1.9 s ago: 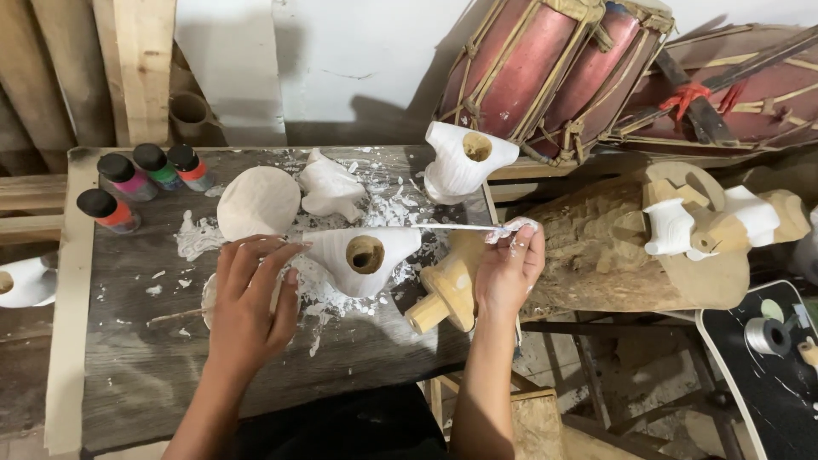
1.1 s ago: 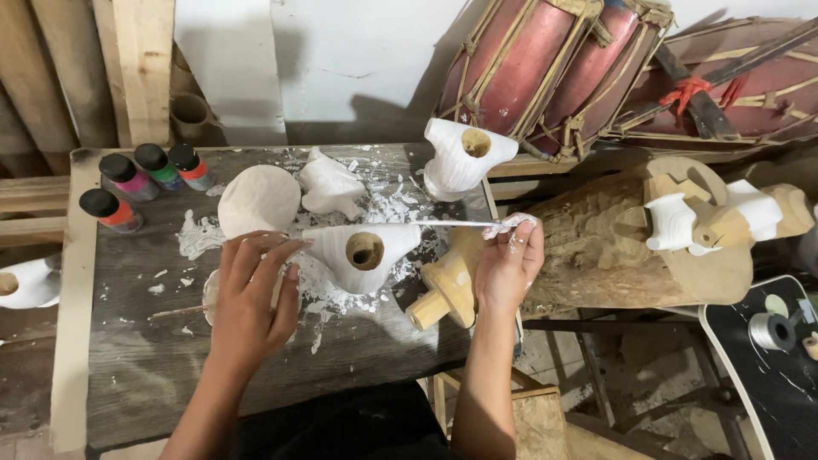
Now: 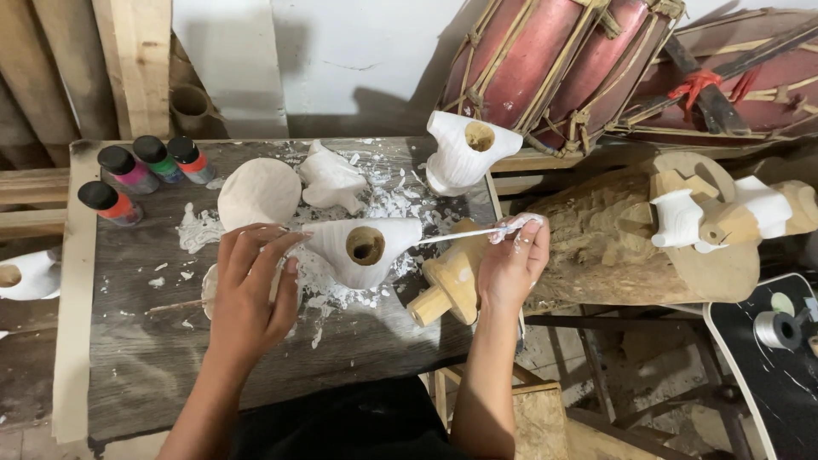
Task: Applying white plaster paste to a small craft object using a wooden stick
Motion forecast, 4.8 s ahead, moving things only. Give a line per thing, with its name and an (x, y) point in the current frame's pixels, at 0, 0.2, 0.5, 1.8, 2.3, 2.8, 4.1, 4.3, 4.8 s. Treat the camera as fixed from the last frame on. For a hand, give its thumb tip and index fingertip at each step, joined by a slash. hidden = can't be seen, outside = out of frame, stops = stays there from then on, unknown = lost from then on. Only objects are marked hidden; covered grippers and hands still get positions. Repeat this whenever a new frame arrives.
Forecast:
plaster-coated wooden stick: (476, 233) (479, 232) (470, 235) (463, 240) (446, 250) (454, 247) (463, 227) (464, 232) (439, 248)
right hand: (535, 226)/(518, 230) (539, 229)/(524, 230) (533, 228)/(514, 231) (523, 230)/(503, 234) (493, 228)/(473, 239) (509, 230)/(489, 239) (524, 226)/(506, 227) (519, 224)/(500, 226) (482, 222)/(463, 234)

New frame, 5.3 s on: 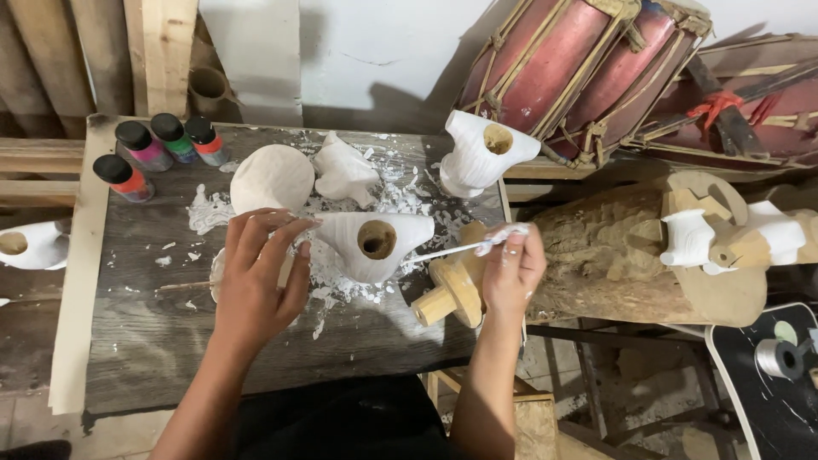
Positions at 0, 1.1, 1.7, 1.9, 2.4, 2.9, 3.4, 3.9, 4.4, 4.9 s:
plaster-coated wooden stick: (464, 248) (449, 253) (456, 252) (473, 246) (445, 261) (430, 266) (415, 270) (448, 268) (428, 287) (431, 297)
left hand: (302, 243)/(312, 223) (302, 242)/(313, 223) (302, 243)/(311, 225) (298, 246)/(309, 227) (236, 281)/(255, 247) (200, 302)/(236, 257) (221, 294)/(256, 254) (269, 276)/(293, 248) stops
right hand: (523, 232)/(502, 239) (499, 232)/(479, 241) (511, 234)/(488, 241) (532, 235)/(512, 241) (495, 250)/(473, 254) (276, 298)/(271, 305) (460, 265)/(436, 262) (506, 272)/(489, 272) (480, 287)/(458, 293) (481, 303)/(460, 302)

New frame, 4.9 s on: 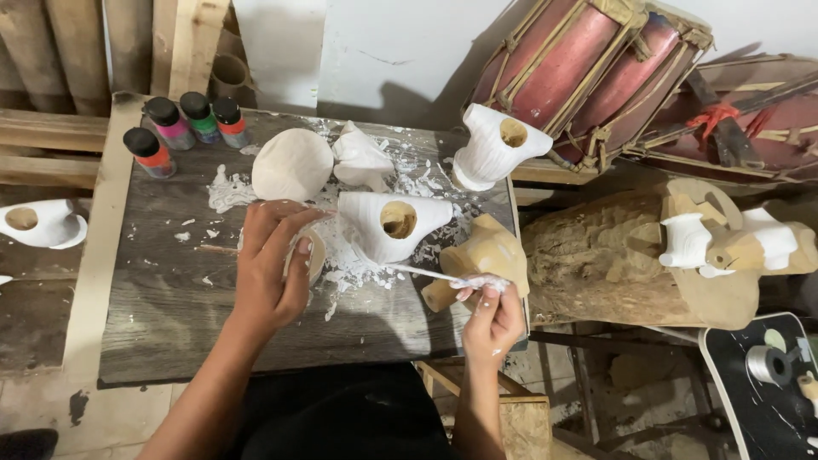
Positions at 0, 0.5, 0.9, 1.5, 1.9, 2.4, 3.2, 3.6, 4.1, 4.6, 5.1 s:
plaster-coated wooden stick: (446, 277) (458, 274) (467, 265) (477, 260) (458, 271) (464, 266) (450, 258) (462, 250) stops
left hand: (300, 239)/(323, 214) (301, 238)/(323, 213) (302, 238)/(322, 214) (304, 234)/(324, 211) (306, 233)/(324, 210) (308, 242)/(328, 221) (300, 224)/(320, 211) (300, 225)/(317, 210) (300, 222)/(318, 204) (311, 228)/(317, 205) (315, 229)/(312, 210)
right hand: (495, 283)/(474, 283) (506, 287)/(484, 284) (524, 281)/(505, 279) (536, 270)/(516, 270) (513, 274)/(493, 279) (519, 260)/(498, 263) (499, 243)/(476, 252) (512, 239)/(494, 235) (512, 236)/(496, 236) (510, 238)/(496, 235) (506, 232)/(492, 230)

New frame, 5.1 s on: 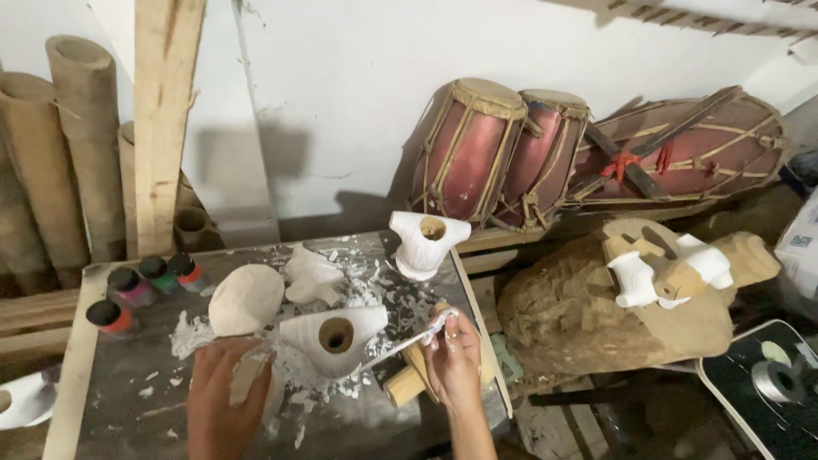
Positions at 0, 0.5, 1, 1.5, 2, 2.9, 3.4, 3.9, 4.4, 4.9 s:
plaster-coated wooden stick: (409, 342) (408, 340) (410, 331) (414, 323) (415, 331) (412, 358) (404, 369) (387, 388) (410, 368) (409, 367)
left hand: (266, 361)/(260, 344) (275, 364)/(277, 350) (283, 368)/(286, 355) (283, 365)/(290, 357) (273, 367)/(286, 342) (277, 359)/(278, 351) (269, 355)/(274, 345) stops
right hand: (450, 319)/(438, 320) (451, 316)/(438, 315) (451, 308)/(440, 306) (458, 301)/(450, 302) (453, 313)/(447, 315) (457, 354)/(444, 364) (444, 371)/(431, 372) (422, 388)/(409, 391) (452, 371)/(439, 370) (450, 364)/(435, 365)

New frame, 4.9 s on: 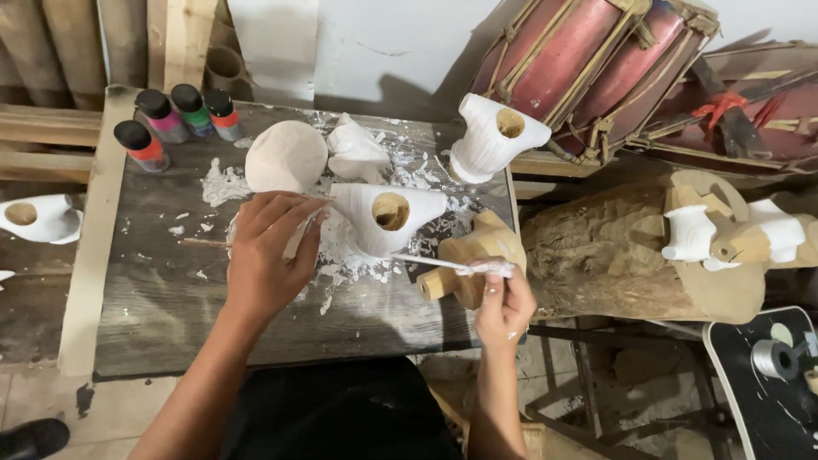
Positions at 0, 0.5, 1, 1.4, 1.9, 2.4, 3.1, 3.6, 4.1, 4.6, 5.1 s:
plaster-coated wooden stick: (451, 264) (449, 266) (470, 248) (455, 254) (463, 248) (484, 239) (482, 245) (478, 246) (445, 256) (468, 256) (456, 256)
right hand: (497, 270)/(479, 268) (499, 266)/(481, 267) (517, 246)/(498, 248) (494, 243)/(479, 249) (511, 243)/(492, 245) (531, 243)/(510, 242) (524, 253)/(504, 250) (520, 257)/(500, 253) (482, 256)/(466, 259) (512, 262)/(492, 261) (493, 262)/(477, 260)

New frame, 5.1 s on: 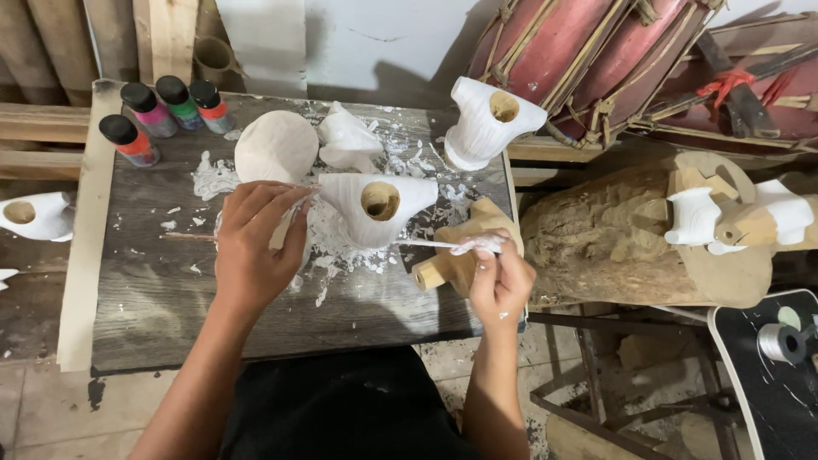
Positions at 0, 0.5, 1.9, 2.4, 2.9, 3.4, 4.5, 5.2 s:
right hand: (486, 248)/(470, 247) (489, 259)/(474, 259) (508, 244)/(491, 244) (473, 240)/(461, 247) (491, 238)/(474, 243) (504, 249)/(485, 247) (485, 249)/(470, 250) (485, 257)/(471, 256)

